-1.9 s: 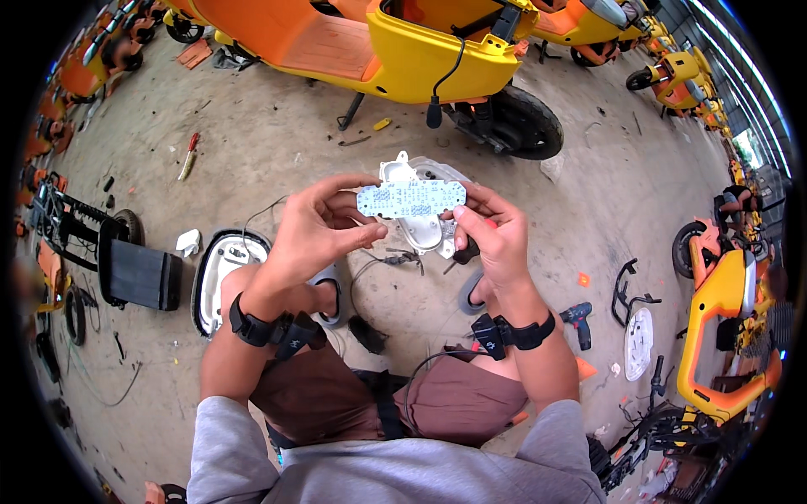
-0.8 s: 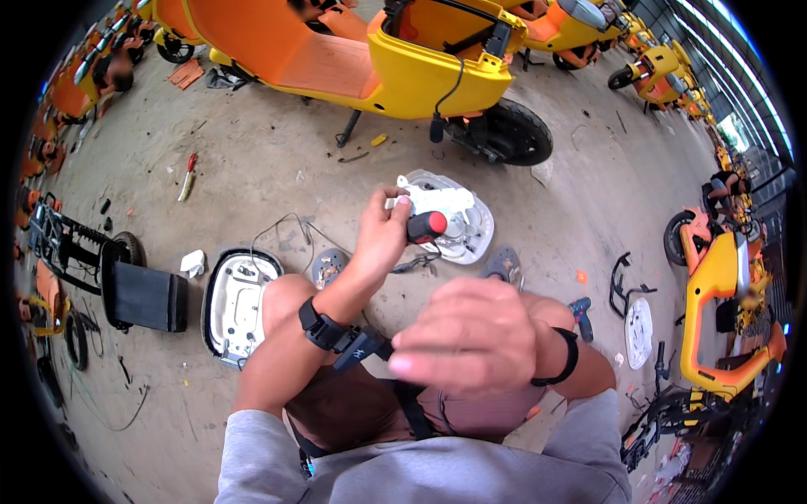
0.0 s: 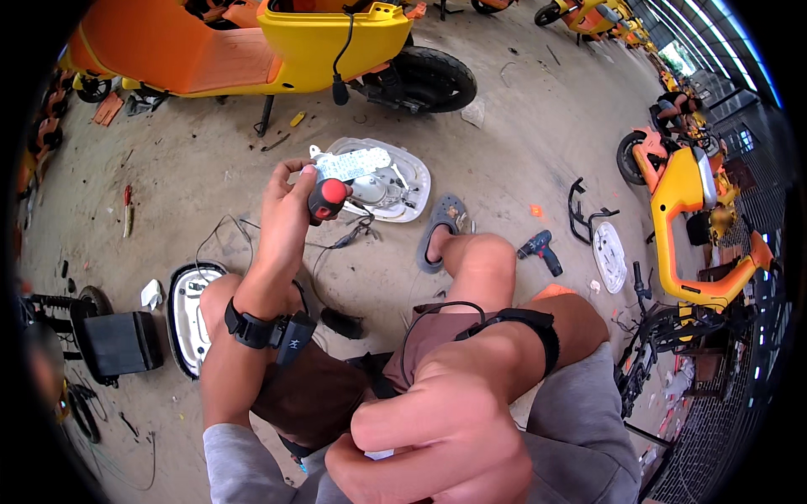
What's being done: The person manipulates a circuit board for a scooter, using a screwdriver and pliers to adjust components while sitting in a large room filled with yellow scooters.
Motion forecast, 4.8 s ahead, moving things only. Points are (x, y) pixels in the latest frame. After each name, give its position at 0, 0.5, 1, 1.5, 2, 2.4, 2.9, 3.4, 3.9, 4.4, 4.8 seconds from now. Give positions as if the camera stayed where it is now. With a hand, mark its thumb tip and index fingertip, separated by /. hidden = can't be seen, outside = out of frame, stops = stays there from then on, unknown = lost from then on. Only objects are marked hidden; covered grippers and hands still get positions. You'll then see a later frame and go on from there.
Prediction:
light blue circuit board with attached white housing: (352, 164) (339, 165) (339, 166) (326, 163) (331, 163) (331, 161) (339, 149) (336, 162) (315, 192) (314, 221) (305, 229)
black and red screwdriver: (324, 202) (336, 194) (336, 183) (331, 198) (338, 200) (424, 168) (412, 172) (403, 174) (381, 196) (356, 220) (346, 222)
left hand: (316, 165)/(321, 165) (310, 166)/(315, 165) (313, 171)/(316, 170) (301, 169)/(304, 166) (303, 164)/(311, 160) (286, 158)/(308, 152) (276, 161)/(290, 149) (322, 186)/(299, 150) (267, 190)/(250, 145) (341, 193)/(348, 167) (335, 193)/(346, 176)
right hand: outside (340, 273)/(344, 291) (324, 233)/(323, 254) (397, 153)/(373, 152) (338, 205)/(346, 162) (406, 138)/(407, 130) (386, 155)/(386, 138) (386, 161)/(371, 140) (347, 194)/(351, 166) (329, 227)/(326, 203) (332, 229)/(331, 209)

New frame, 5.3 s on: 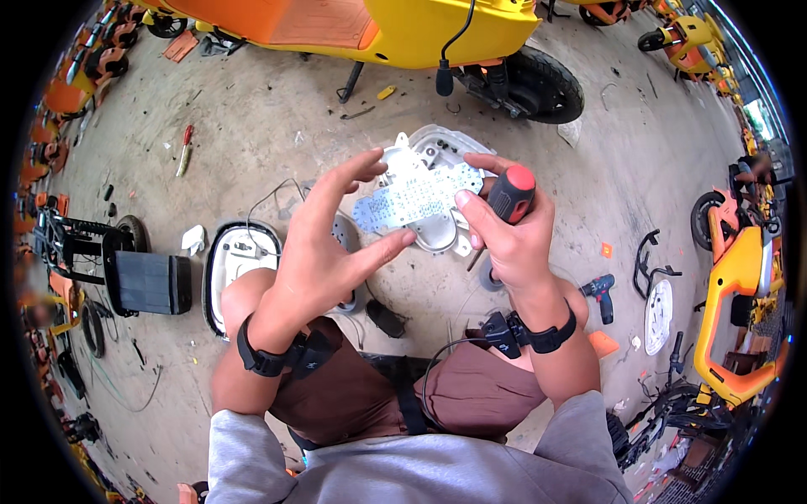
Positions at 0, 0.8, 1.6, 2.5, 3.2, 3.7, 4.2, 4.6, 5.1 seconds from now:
light blue circuit board with attached white housing: (417, 198) (405, 210) (359, 180) (360, 173) (360, 176) (383, 180) (383, 184) stops
black and red screwdriver: (503, 208) (523, 210) (505, 192) (488, 208) (510, 172) (538, 184) (518, 200) (513, 209) (508, 208)
left hand: (398, 232)/(377, 152) (412, 239)/(392, 183) (329, 157)/(383, 191) (327, 158)/(379, 185) (352, 165)/(358, 165) (389, 200)/(383, 170) stops
right hand: (461, 199)/(465, 168) (546, 163)/(528, 143) (584, 193)/(535, 174) (549, 221)/(514, 186) (571, 157)/(529, 161) (610, 198)/(569, 163) (577, 233)/(560, 178) (574, 250)/(563, 184) (566, 247)/(561, 181)

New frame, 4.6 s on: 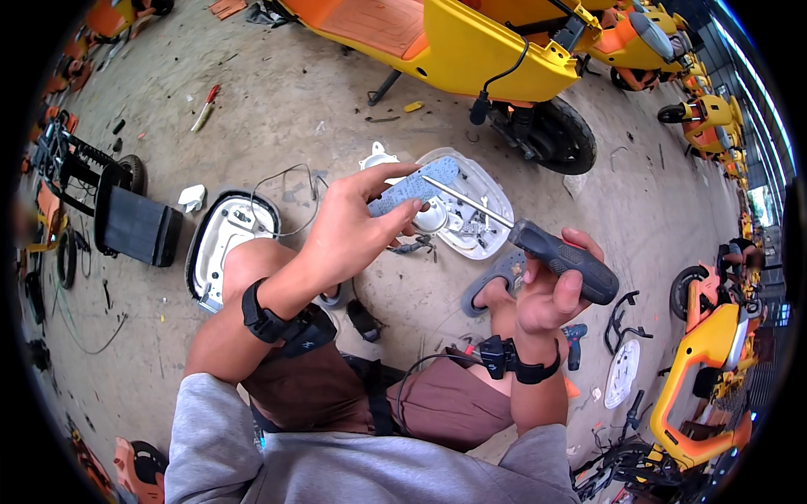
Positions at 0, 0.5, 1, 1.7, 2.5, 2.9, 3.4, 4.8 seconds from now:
light blue circuit board with attached white housing: (414, 188) (412, 190) (409, 190) (409, 180) (436, 218) (436, 215) (427, 211) (427, 208)
black and red screwdriver: (527, 236) (523, 233) (517, 230) (557, 229) (516, 242) (513, 237) (553, 224) (514, 259)
left hand: (418, 204)/(418, 173) (415, 207)/(417, 175) (408, 207)/(411, 171) (414, 196)/(414, 168) (438, 236)/(440, 202) (437, 237)/(440, 200) (429, 228)/(433, 195) (425, 222)/(418, 199)
right hand: (574, 277)/(571, 224) (568, 274)/(570, 221) (552, 257)/(557, 226) (602, 248)/(590, 228) (512, 249)/(537, 226) (498, 244)/(529, 222) (548, 237)/(572, 215) (565, 310)/(559, 245)

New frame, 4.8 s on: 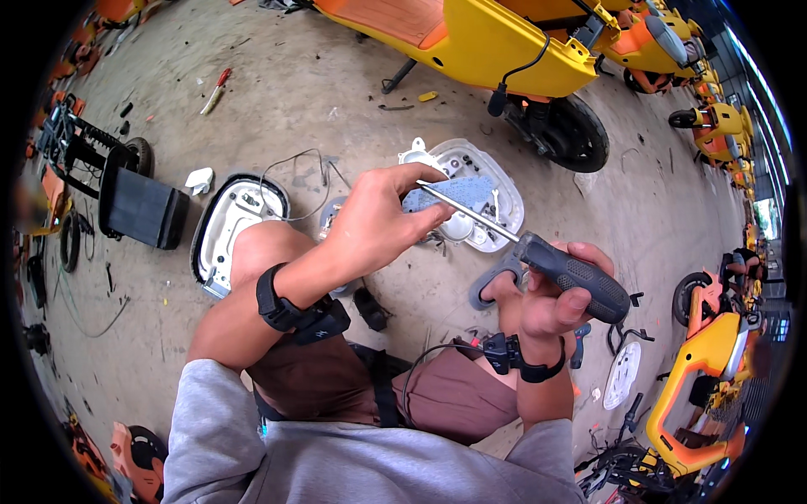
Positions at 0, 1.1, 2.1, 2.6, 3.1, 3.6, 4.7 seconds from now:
light blue circuit board with attached white housing: (448, 195) (436, 195) (422, 185) (426, 168) (458, 179) (470, 200) (459, 230)
black and red screwdriver: (535, 251) (513, 256) (538, 225) (554, 213) (563, 235) (532, 234) (528, 242)
left hand: (446, 210)/(439, 186) (436, 206)/(432, 179) (421, 181)/(413, 154) (418, 161)/(410, 143) (424, 167)/(435, 153) (440, 195)/(451, 170) (454, 250)/(473, 202)
right hand: (585, 303)/(578, 239) (536, 322)/(549, 254) (561, 235)/(550, 225) (613, 232)/(577, 215) (556, 211)/(556, 209) (515, 210)/(513, 205) (512, 220)/(506, 214)

